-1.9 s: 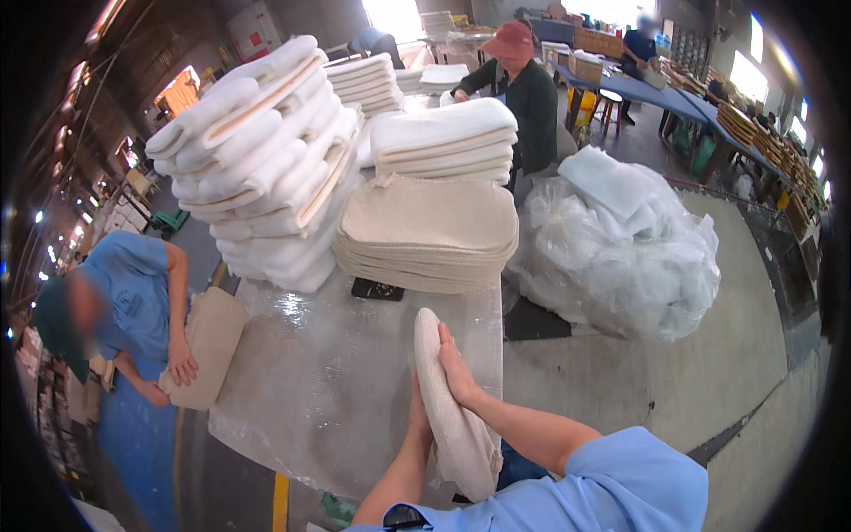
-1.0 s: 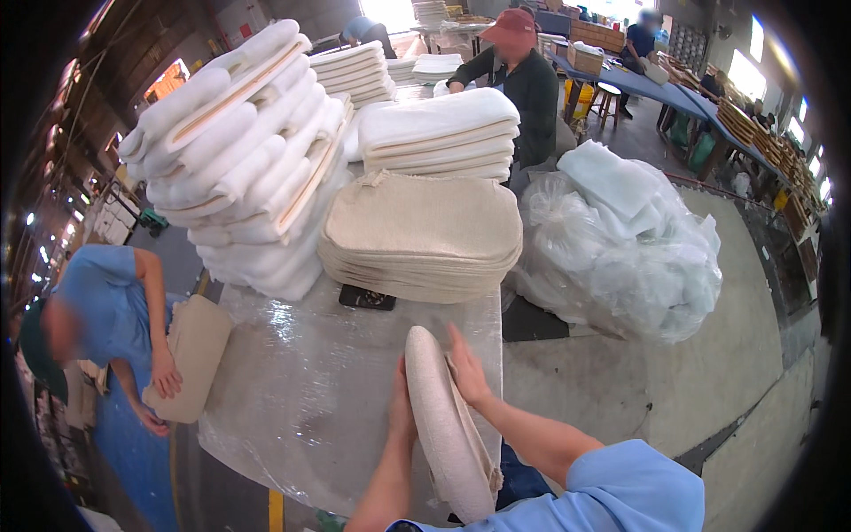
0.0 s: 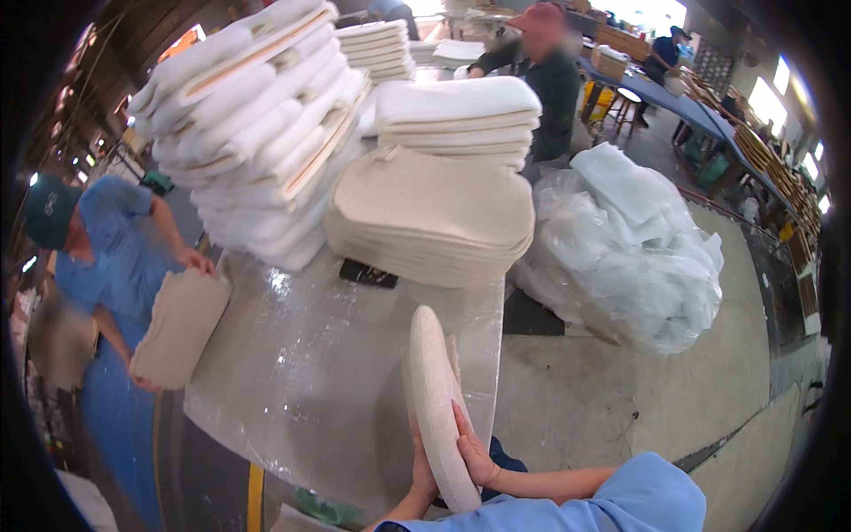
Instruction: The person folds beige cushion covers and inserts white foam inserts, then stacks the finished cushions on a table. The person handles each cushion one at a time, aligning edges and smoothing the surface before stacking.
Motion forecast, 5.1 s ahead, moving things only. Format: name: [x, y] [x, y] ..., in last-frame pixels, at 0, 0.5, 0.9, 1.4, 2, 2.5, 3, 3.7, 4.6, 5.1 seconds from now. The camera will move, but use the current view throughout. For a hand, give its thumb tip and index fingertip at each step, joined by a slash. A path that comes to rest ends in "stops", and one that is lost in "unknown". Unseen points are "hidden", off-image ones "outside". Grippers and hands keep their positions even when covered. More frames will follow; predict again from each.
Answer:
beige cushion cover with white foam insert: [437, 407] [416, 408] [418, 410] [404, 434] [445, 477] [450, 461] [445, 470] [440, 466] [442, 465] [450, 466]
left hand: [422, 429]/[435, 412] [399, 430]/[396, 408] [405, 490]/[367, 463] [297, 486]/[323, 468] [377, 510]/[379, 496] [418, 439]/[404, 434] [404, 436]/[397, 446] [387, 449]/[378, 450] [437, 473]/[436, 451] [425, 455]/[423, 437]
right hand: [458, 429]/[455, 399] [433, 424]/[437, 399] [551, 249]/[563, 205] [499, 330]/[490, 347] [528, 428]/[526, 425] [497, 407]/[500, 398] [440, 416]/[446, 410] [442, 411]/[449, 407] [449, 449]/[434, 424] [448, 456]/[430, 440]

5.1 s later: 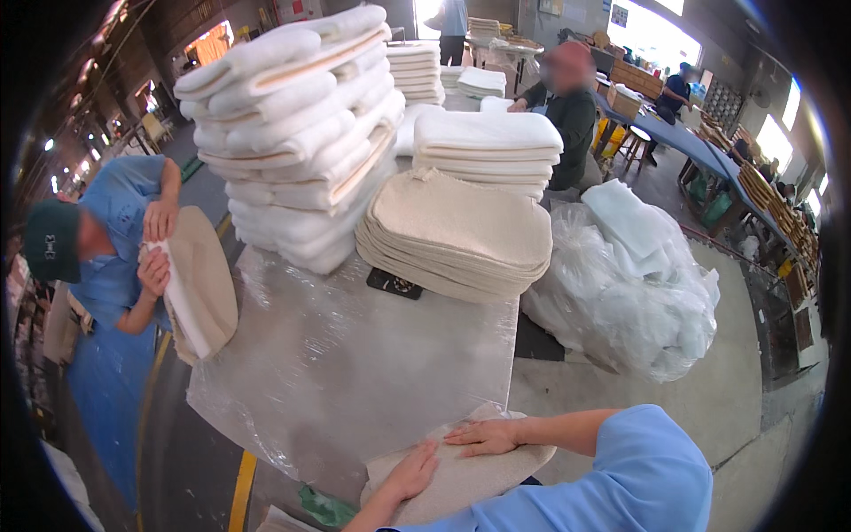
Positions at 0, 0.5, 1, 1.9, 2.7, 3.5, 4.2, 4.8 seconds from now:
beige cushion cover with white foam insert: [459, 468] [448, 466] [398, 378] [447, 468] [445, 487] [444, 472] [458, 486] [407, 431]
left hand: [437, 456]/[434, 440] [354, 495]/[358, 484] [419, 442]/[371, 403] [441, 472]/[437, 455] [410, 460]/[406, 457] [388, 507]/[363, 494] [379, 510]/[370, 510] [328, 472]/[330, 469]
right hand: [460, 457]/[441, 443] [498, 419]/[503, 417] [461, 433]/[458, 423] [484, 398]/[486, 362] [443, 441]/[437, 435] [474, 455]/[476, 400] [480, 442]/[506, 435] [424, 350]/[436, 321]

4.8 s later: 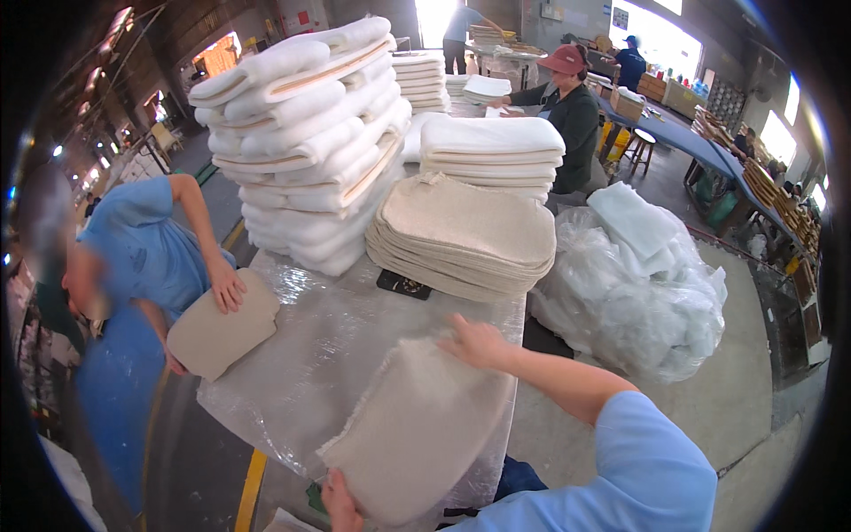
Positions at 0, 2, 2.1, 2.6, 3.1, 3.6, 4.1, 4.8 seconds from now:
beige cushion cover with white foam insert: [419, 428] [429, 417] [428, 415] [423, 415] [421, 415] [432, 450] [442, 460] [467, 481]
left hand: [339, 468]/[341, 466] [399, 491]/[402, 482] [416, 488]/[402, 481] [424, 484]/[407, 481] [400, 483]/[390, 478] [343, 494]/[355, 484] [363, 487]/[369, 482] [419, 457]/[408, 450]
right hand: [438, 347]/[450, 320] [415, 476]/[389, 451] [419, 412]/[407, 376] [381, 395]/[383, 353] [413, 417]/[405, 395] [492, 356]/[495, 367] [503, 382]/[497, 399] [476, 416]/[476, 410]

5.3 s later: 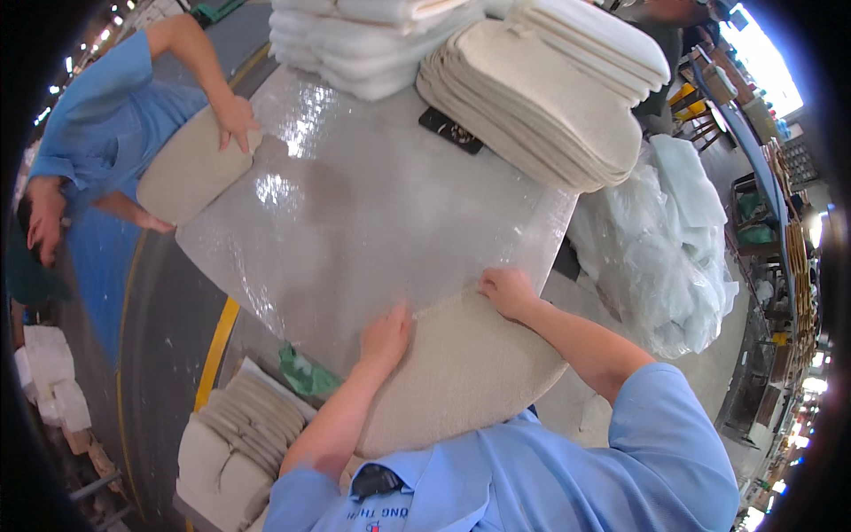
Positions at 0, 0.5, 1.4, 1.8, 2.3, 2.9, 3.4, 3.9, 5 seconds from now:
beige cushion cover with white foam insert: [459, 372] [456, 373] [469, 274] [499, 299] [488, 296] [486, 298] [490, 305] [494, 293] [505, 296]
left hand: [407, 319]/[399, 316] [364, 395]/[364, 401] [423, 383]/[380, 329] [471, 418]/[464, 364] [512, 189]/[514, 155] [506, 178]/[521, 172] [510, 181]/[527, 176] [509, 174]/[522, 164] [294, 355]/[294, 354]
right hand: [481, 286]/[486, 278] [509, 332]/[536, 327] [594, 172]/[549, 177] [583, 177]/[541, 169] [547, 187]/[525, 190] [521, 186]/[526, 184] [514, 193]/[517, 184] [539, 155]/[535, 154] [521, 173]/[519, 152]

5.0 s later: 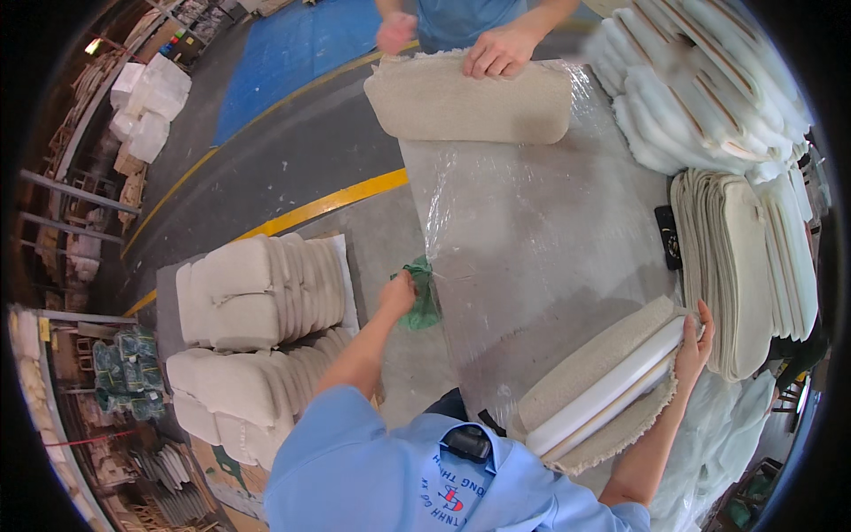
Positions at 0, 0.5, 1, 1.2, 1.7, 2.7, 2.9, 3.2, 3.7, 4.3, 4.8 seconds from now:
beige cushion cover with white foam insert: [605, 386] [610, 375] [608, 364] [604, 363] [606, 375] [623, 376] [628, 370] [628, 368] [621, 364] stops
left hand: [412, 277]/[410, 276] [401, 301]/[412, 290] [655, 294]/[667, 278] [677, 301]/[687, 289] [681, 299]/[689, 301] [663, 301]/[667, 302] [662, 302]/[665, 301] [659, 303]/[662, 301] [660, 298]/[662, 297] [661, 300]/[670, 297] [661, 294]/[666, 283]
right hand: [691, 317]/[700, 301] [682, 336]/[697, 316] [690, 325]/[681, 325] [684, 318]/[679, 323] [676, 319]/[673, 327] [700, 319]/[681, 324] [706, 294]/[680, 291] [696, 287]/[667, 293] [704, 282]/[677, 283] [690, 277]/[672, 284] [689, 284]/[666, 281]

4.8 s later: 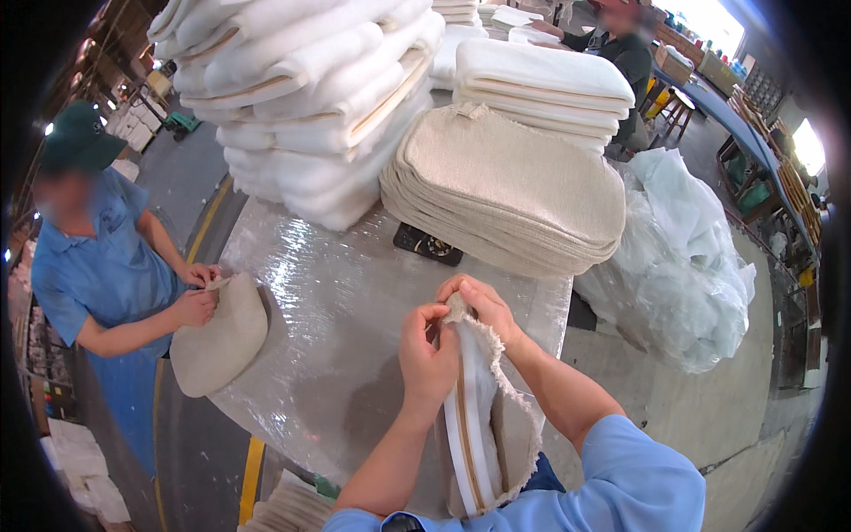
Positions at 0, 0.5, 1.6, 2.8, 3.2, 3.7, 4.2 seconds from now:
beige cushion cover with white foam insert: [484, 412] [486, 417] [475, 414] [481, 418] [484, 408] [452, 402] [443, 416]
left hand: [450, 324]/[444, 310] [450, 327]/[448, 326] [441, 334]/[436, 331] [424, 311]/[435, 293] [408, 481]/[415, 470] [404, 516]/[397, 483] [324, 456]/[332, 432]
right hand: [461, 283]/[445, 303] [450, 296]/[450, 304] [455, 278]/[430, 292] [428, 305]/[438, 265] [462, 273]/[463, 282] [474, 246]/[474, 248] [554, 321]/[550, 328]

